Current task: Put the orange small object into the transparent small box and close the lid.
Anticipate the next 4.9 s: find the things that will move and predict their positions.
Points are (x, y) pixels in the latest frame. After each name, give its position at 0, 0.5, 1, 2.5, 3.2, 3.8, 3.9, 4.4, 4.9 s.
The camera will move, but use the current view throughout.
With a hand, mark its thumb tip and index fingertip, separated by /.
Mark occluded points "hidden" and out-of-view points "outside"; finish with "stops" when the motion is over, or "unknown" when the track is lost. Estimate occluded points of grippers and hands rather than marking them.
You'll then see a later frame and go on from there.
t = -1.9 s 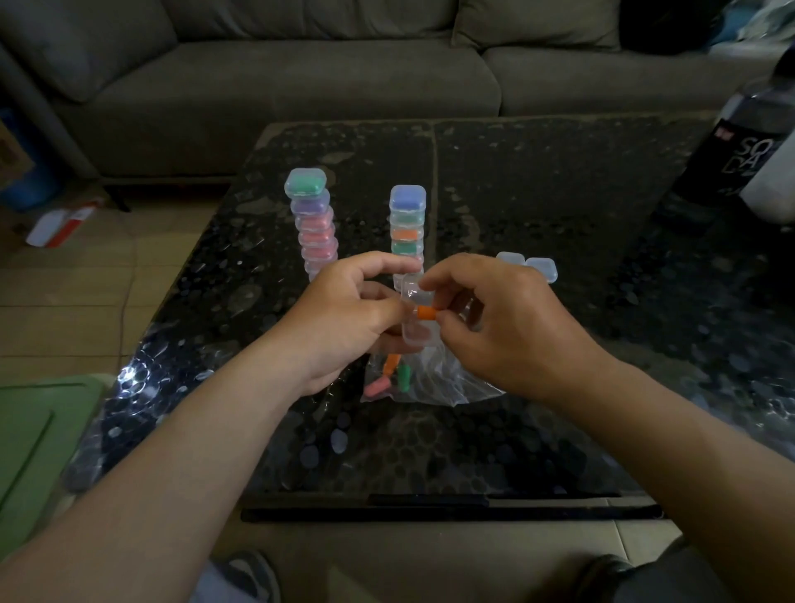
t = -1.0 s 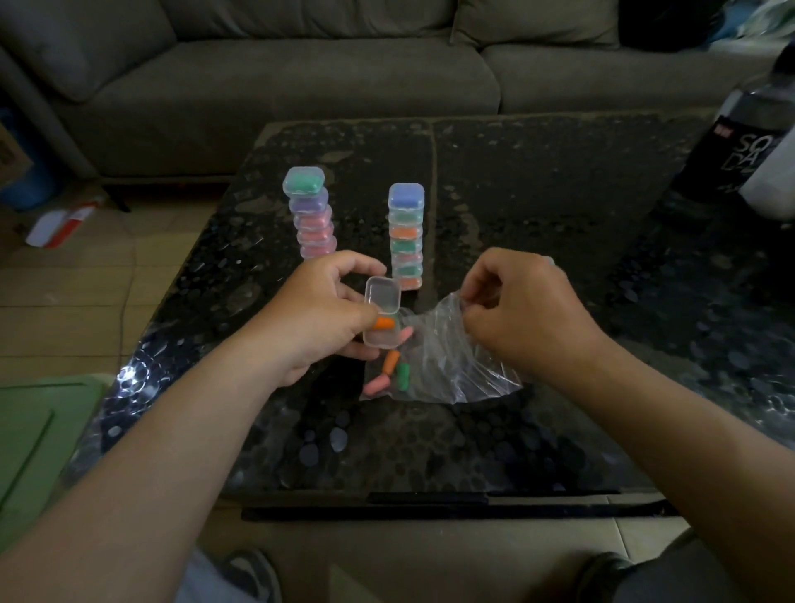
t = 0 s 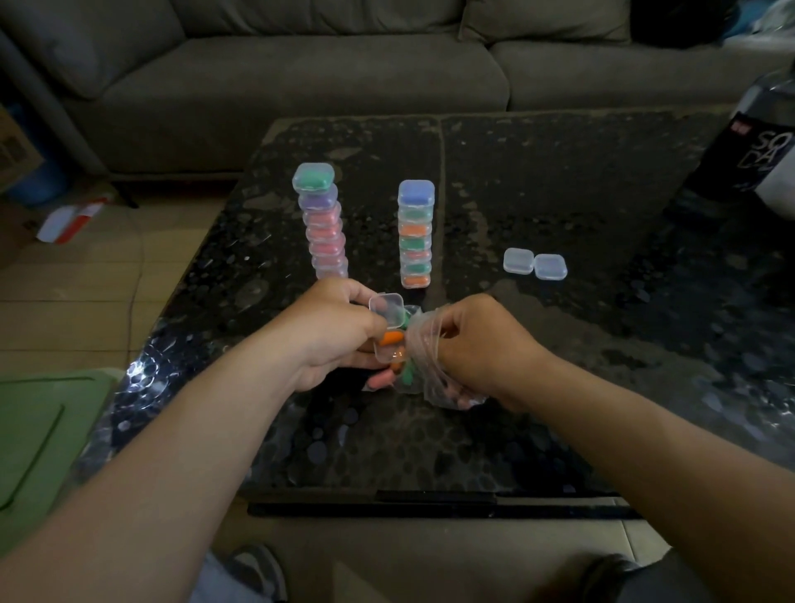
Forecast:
small transparent hinged box: (389, 331) (387, 327) (385, 325) (423, 292) (416, 279) (424, 286) (425, 287) stops
orange foam earplug: (393, 337) (391, 334) (388, 332) (426, 301) (420, 288) (425, 295) (426, 296) (435, 289) (431, 287)
orange foam earplug: (397, 363) hidden hidden (437, 305) (430, 294) (430, 304) (431, 305) (439, 294) (434, 291)
clear plastic zip bag: (429, 358) (427, 357) (424, 354) (448, 357) stops
left hand: (394, 336)/(395, 311) (390, 332)/(395, 307) (388, 329)/(393, 305) (437, 299)/(430, 274) (426, 285)/(420, 262) (423, 292)/(429, 266) (420, 289)/(428, 268) (429, 308)/(448, 283) (429, 299)/(445, 273)
right hand: (419, 342)/(413, 348) (409, 344)/(401, 353) (403, 354)/(403, 355) (446, 300)/(438, 297) (446, 287)/(425, 265) (432, 314)/(431, 223) (431, 313)/(430, 226) (440, 293)/(430, 258) (443, 288)/(434, 277)

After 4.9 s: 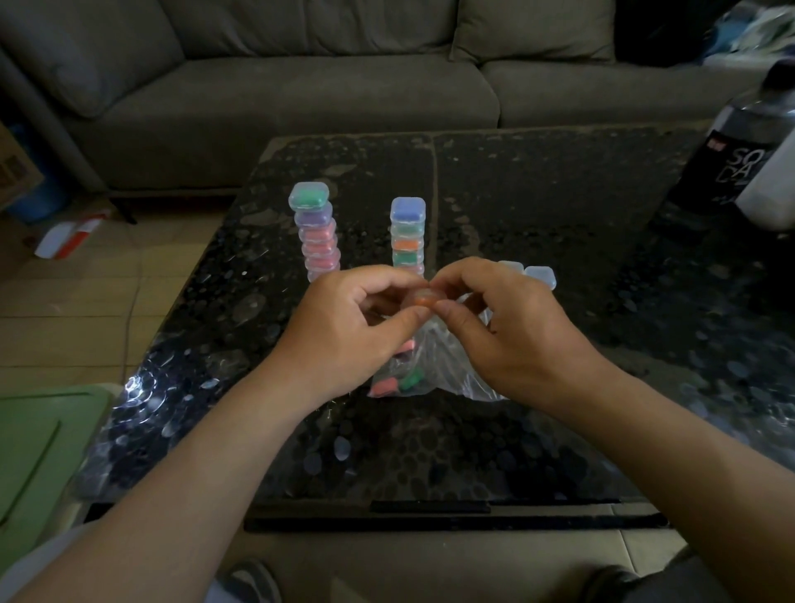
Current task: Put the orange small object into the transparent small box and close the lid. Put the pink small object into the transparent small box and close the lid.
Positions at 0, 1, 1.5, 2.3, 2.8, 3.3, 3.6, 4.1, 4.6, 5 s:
small transparent hinged box: (422, 298) (408, 187) stops
small transparent hinged box: (511, 266) (511, 266) (511, 266) (511, 266) (511, 266) (511, 266) (514, 280) (496, 260) (442, 283) (447, 285)
orange foam earplug: (422, 300) (410, 184) stops
orange foam earplug: (425, 303) (411, 190) stops
left hand: (421, 312)/(436, 286) (402, 236)/(378, 166) (400, 246)/(386, 177) (402, 261)/(405, 220) (516, 268)/(524, 238) (512, 289)/(524, 276) (515, 282)/(520, 264) (505, 275)/(508, 230) (443, 290)/(452, 271) (447, 291)/(458, 277)
right hand: (434, 301)/(425, 290) (425, 264)/(415, 187) (427, 274)/(418, 191) (484, 257)/(477, 205) (558, 289)/(574, 238) (569, 306)/(573, 265) (565, 307)/(567, 268) (501, 259)/(493, 255) (444, 274)/(432, 252) (447, 288)/(439, 259)

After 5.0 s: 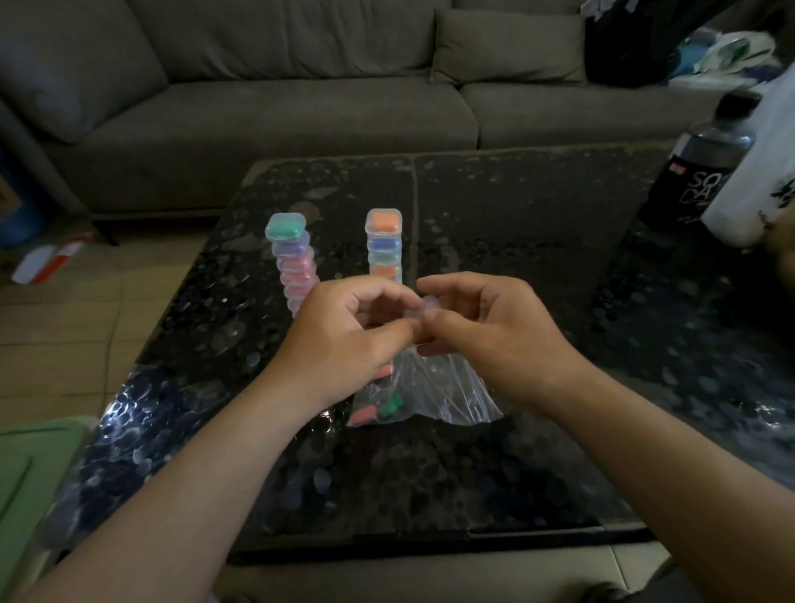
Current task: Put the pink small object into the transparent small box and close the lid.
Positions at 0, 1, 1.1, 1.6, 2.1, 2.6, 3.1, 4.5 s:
small transparent hinged box: (422, 312) (364, 337) (358, 342) (360, 347) (365, 349) (362, 344) (376, 348) (388, 338)
pink foam earplug: (384, 370) (384, 370) (384, 370) hidden hidden hidden hidden (421, 347)
clear plastic zip bag: (431, 388) (430, 368) (429, 366) (411, 382) (411, 380) (405, 374) (409, 374) (421, 353)
left hand: (422, 318)/(431, 306) (367, 335)/(368, 300) (359, 343)/(358, 307) (359, 350)/(356, 319) (364, 347)/(360, 319) (365, 342)/(359, 322) (381, 352)/(379, 326) (386, 344)/(386, 301)
right hand: (421, 316)/(412, 288) (478, 337)/(474, 320) (477, 352)/(469, 337) (412, 391)/(401, 403) (408, 379)/(393, 379) (393, 372)/(386, 390) (386, 386)/(383, 374) (427, 351)/(412, 338)

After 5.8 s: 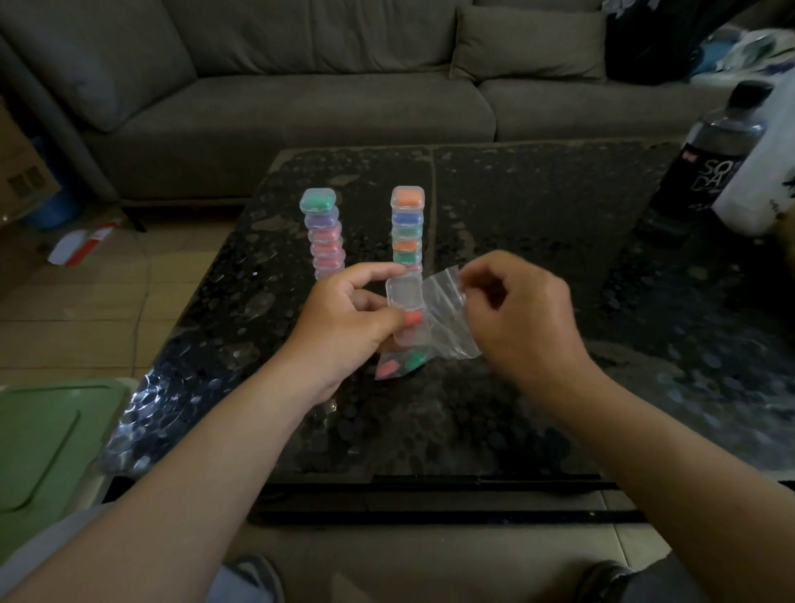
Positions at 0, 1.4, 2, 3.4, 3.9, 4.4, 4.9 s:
small transparent hinged box: (409, 311) (373, 335) (375, 334) (375, 338) (372, 317) (395, 307) (392, 305)
pink foam earplug: (412, 318) (378, 342) (380, 342) (382, 344) (377, 322) (399, 319) (397, 322)
pink foam earplug: (388, 368) hidden hidden hidden (482, 271) (404, 320) (402, 323)
clear plastic zip bag: (441, 318) (411, 358) (411, 358) (433, 333) (411, 352) stops
left hand: (419, 318)/(410, 273) (385, 341)/(375, 301) (386, 341)/(379, 302) (388, 343)/(377, 307) (388, 315)/(373, 281) (410, 317)/(399, 274) (408, 313)/(392, 270)
right hand: (468, 291)/(454, 279) (400, 366)/(391, 366) (387, 369)/(392, 372) (460, 324)/(444, 327) (483, 267)/(477, 252) (407, 318)/(396, 297) (415, 313)/(400, 287)

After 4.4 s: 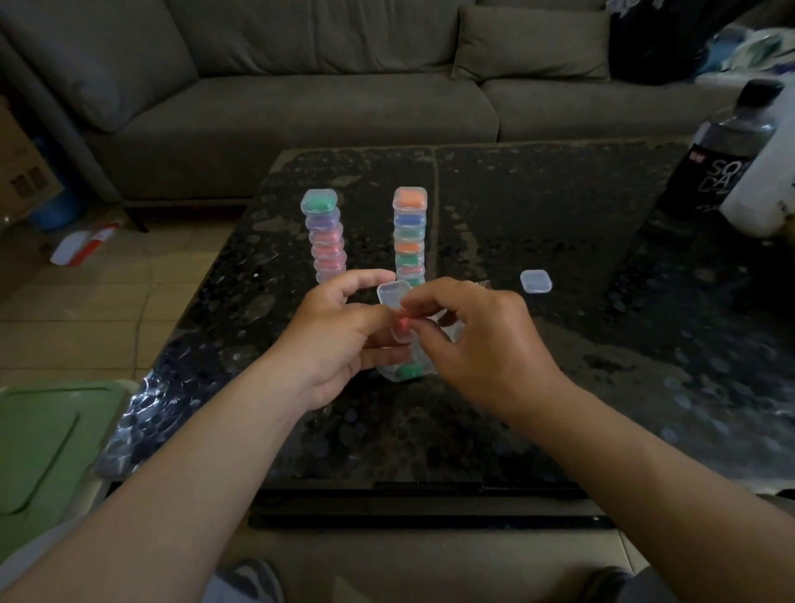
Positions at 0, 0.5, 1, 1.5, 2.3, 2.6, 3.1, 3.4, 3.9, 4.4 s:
small transparent hinged box: (397, 310) (394, 307) (404, 294) (416, 301) (415, 293) (387, 238) (309, 161) (317, 170) (316, 176) (315, 183)
pink foam earplug: (401, 322) (399, 325) (407, 305) (416, 301) (415, 294) (387, 235) (309, 158) (317, 167) (316, 173) (315, 181)
pink foam earplug: (406, 324) (405, 327) (412, 309) (419, 306) (416, 298) (389, 241) (310, 165) (319, 173) (318, 179) (316, 186)
left hand: (413, 320)/(402, 277) (411, 316)/(394, 272) (399, 295)/(401, 262) (408, 317)/(418, 287) (405, 306)/(413, 281) (370, 261)/(364, 211) (310, 218)/(270, 143) (313, 223)/(283, 153) (306, 232)/(284, 164) (304, 232)/(286, 167)
right hand: (410, 321)/(398, 300) (418, 317)/(403, 290) (411, 320)/(413, 251) (416, 309)/(410, 288) (415, 300)/(408, 277) (395, 250)/(396, 212) (326, 265)/(304, 155) (327, 270)/(321, 161) (324, 280)/(326, 173) (324, 285)/(322, 176)

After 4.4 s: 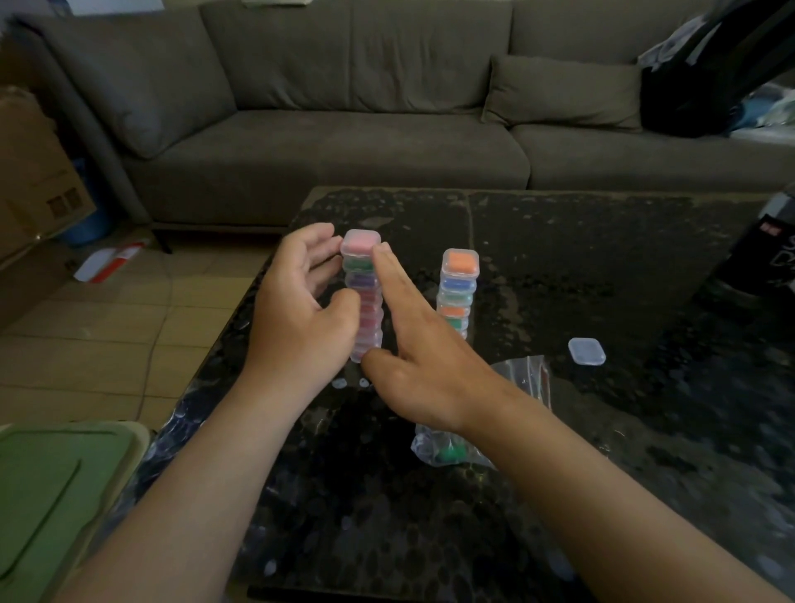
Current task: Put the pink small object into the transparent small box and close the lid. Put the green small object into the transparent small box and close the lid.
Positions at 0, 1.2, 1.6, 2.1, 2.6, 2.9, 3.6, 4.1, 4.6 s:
small transparent hinged box: (586, 351) (586, 351) (586, 351) (576, 365) (556, 358) (537, 374) (491, 362) (496, 367) (492, 357)
left hand: (344, 293)/(332, 224) (465, 361)/(481, 323) (544, 404)/(552, 352) (540, 409)/(549, 364) (527, 386)/(531, 340) (526, 392)/(537, 366) (491, 384)/(503, 357) (481, 355)/(496, 353) (493, 372)/(501, 346)
right hand: (364, 355)/(370, 236) (581, 328)/(569, 325) (603, 384)/(596, 319) (580, 384)/(566, 354) (554, 364)/(552, 342) (537, 381)/(527, 359) (489, 382)/(483, 343) (491, 382)/(468, 343) (495, 363)/(470, 324)

